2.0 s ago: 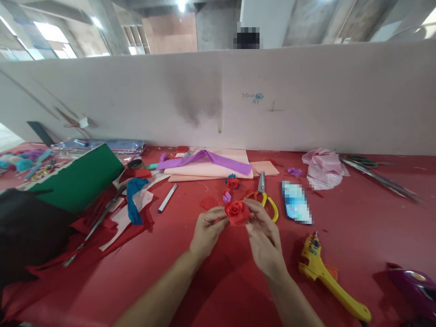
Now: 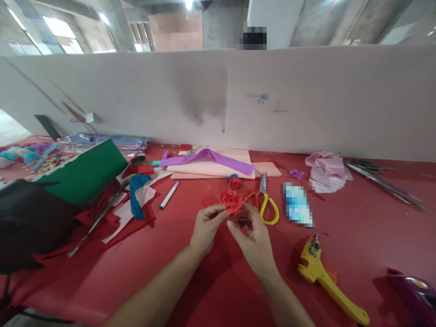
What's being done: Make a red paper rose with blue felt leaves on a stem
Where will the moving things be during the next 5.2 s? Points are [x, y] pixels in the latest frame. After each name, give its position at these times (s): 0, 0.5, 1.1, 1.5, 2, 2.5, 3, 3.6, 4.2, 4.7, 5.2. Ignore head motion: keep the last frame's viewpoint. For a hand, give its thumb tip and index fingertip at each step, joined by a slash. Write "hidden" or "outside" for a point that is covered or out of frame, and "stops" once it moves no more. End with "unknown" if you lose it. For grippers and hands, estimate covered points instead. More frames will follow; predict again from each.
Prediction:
red paper rose: [232, 200] [238, 204] [240, 209] [238, 216] [235, 211] [236, 211] [235, 209] [237, 206] [233, 206] [231, 206] [230, 200]
right hand: [232, 220]/[235, 206] [236, 215]/[235, 210] [236, 218]/[238, 208] [248, 214]/[243, 212] [258, 211]/[253, 209] [247, 215]/[244, 218] [238, 219]/[237, 221] [237, 218]/[236, 219] [237, 224]/[230, 219] [242, 221]/[238, 222] [237, 218]/[236, 218]

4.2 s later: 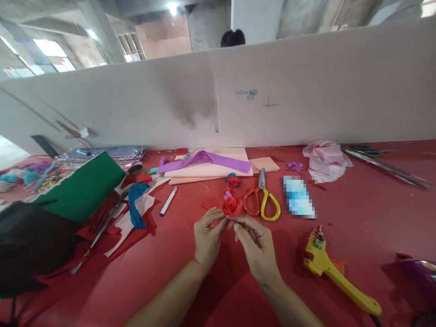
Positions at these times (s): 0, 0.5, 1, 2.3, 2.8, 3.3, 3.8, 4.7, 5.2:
red paper rose: [231, 206] [229, 206] [228, 201] [222, 195] [235, 204] [235, 205] [234, 204] [236, 204] [232, 202]
yellow hot glue gun: [330, 268] [330, 268] [330, 268] [333, 255] [274, 244] [273, 244] [278, 248] [260, 239] [288, 250]
left hand: [228, 219]/[228, 216] [228, 217]/[227, 213] [229, 214]/[225, 212] [225, 211]/[224, 207] [231, 217]/[232, 212] [230, 216]/[232, 212] [228, 215]/[230, 211] [229, 216]/[233, 213] [226, 214]/[229, 210]
right hand: [235, 224]/[228, 220] [240, 220]/[237, 221] [236, 218]/[235, 218] [327, 262]/[327, 258] [262, 255]/[265, 256] [261, 253]/[266, 255] [264, 255]/[272, 263] [249, 248]/[259, 264] [280, 261]/[287, 260]

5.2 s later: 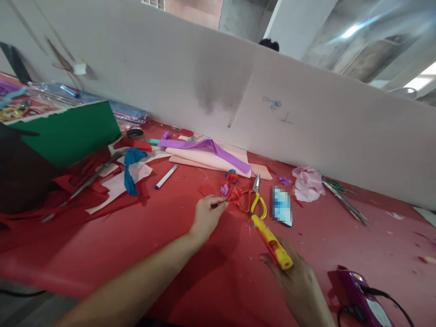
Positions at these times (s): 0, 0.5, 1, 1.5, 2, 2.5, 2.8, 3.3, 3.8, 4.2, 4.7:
red paper rose: [235, 194] [223, 180] [224, 177] [204, 159] [219, 172] [194, 156] [209, 167] [227, 179] [229, 181] stops
yellow hot glue gun: [274, 244] [297, 262] stops
left hand: [227, 203]/[230, 200] [219, 190]/[217, 185] [219, 188]/[216, 183] [201, 175]/[198, 170] [215, 184]/[211, 179] [194, 171]/[188, 168] [206, 179]/[202, 176] [222, 192]/[219, 186] stops
right hand: [266, 252]/[270, 253] [300, 264]/[296, 254] [248, 200]/[241, 199] [215, 205]/[209, 208] [216, 205]/[218, 197] [268, 197]/[266, 193] [245, 192]/[240, 193] [226, 199]/[229, 188] [234, 200]/[235, 190] stops

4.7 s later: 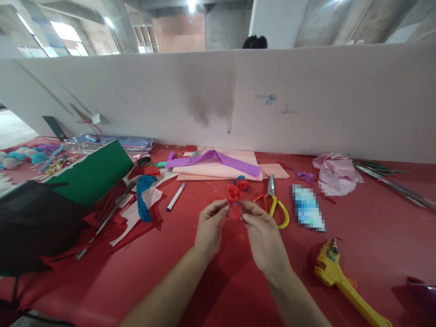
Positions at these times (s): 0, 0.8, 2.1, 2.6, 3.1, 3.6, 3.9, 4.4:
red paper rose: [234, 193] [231, 194] [231, 203] [226, 206] [232, 208] [240, 212] [241, 213] [237, 209]
left hand: [230, 208]/[227, 202] [230, 208]/[224, 202] [234, 215]/[229, 209] [232, 216]/[228, 203] [235, 218]/[233, 209] [239, 218]/[238, 215] [239, 218]/[239, 215] [239, 218]/[239, 210]
right hand: [244, 216]/[241, 206] [232, 215]/[239, 208] [243, 214]/[240, 211] [235, 215]/[231, 212] [235, 214]/[233, 212] [249, 206]/[245, 204] [249, 205]/[246, 204] [254, 203]/[252, 197]

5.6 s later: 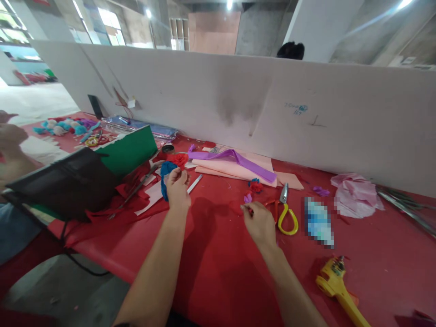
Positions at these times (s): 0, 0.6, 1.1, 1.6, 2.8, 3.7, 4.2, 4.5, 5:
red paper rose: [178, 161] [209, 170] [212, 172] [234, 182] [219, 185] [240, 185] [239, 186] [243, 191] [250, 201]
red paper petal: [233, 205] [233, 205] [233, 208] [251, 209] [247, 206] [271, 205] [270, 203] [253, 215] [252, 211]
left hand: [188, 170]/[182, 171] [213, 179]/[210, 175] [213, 180]/[211, 178] [233, 194]/[230, 193] [238, 198]/[235, 202] [242, 198]/[243, 200] [245, 202]/[241, 202] [248, 206]/[246, 206] [252, 215]/[249, 214]
right hand: [244, 206]/[240, 209] [281, 179]/[277, 186] [236, 210]/[233, 207] [250, 209]/[249, 210] [257, 205]/[257, 207] [271, 205]/[274, 202] [272, 208]/[276, 198] [253, 217]/[256, 214] [253, 215]/[262, 214]

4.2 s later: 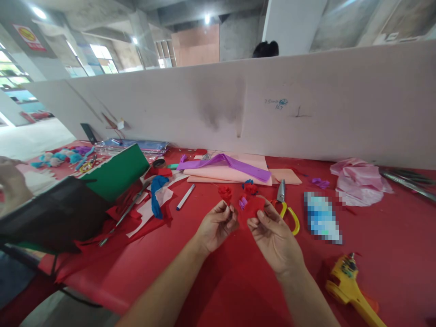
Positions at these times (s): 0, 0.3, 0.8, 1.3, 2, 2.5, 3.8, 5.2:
red paper rose: [225, 193] [230, 197] [238, 207] [239, 210] [234, 206] [238, 212] [240, 206] [245, 216]
red paper petal: [254, 208] [236, 224] [238, 218] [239, 224] [240, 216] [239, 221] [247, 220] [242, 226]
left hand: [232, 209]/[230, 208] [236, 213]/[235, 213] [241, 223]/[239, 221] [243, 227]/[240, 222] [241, 218]/[238, 214] [242, 219]/[243, 213] [240, 219]/[242, 212] [243, 220]/[248, 220]
right hand: [258, 212]/[264, 200] [239, 225]/[242, 221] [240, 222]/[249, 221] [245, 219]/[256, 215] [244, 219]/[253, 206] [240, 220]/[245, 215] [239, 218]/[251, 208] [239, 220]/[237, 212]

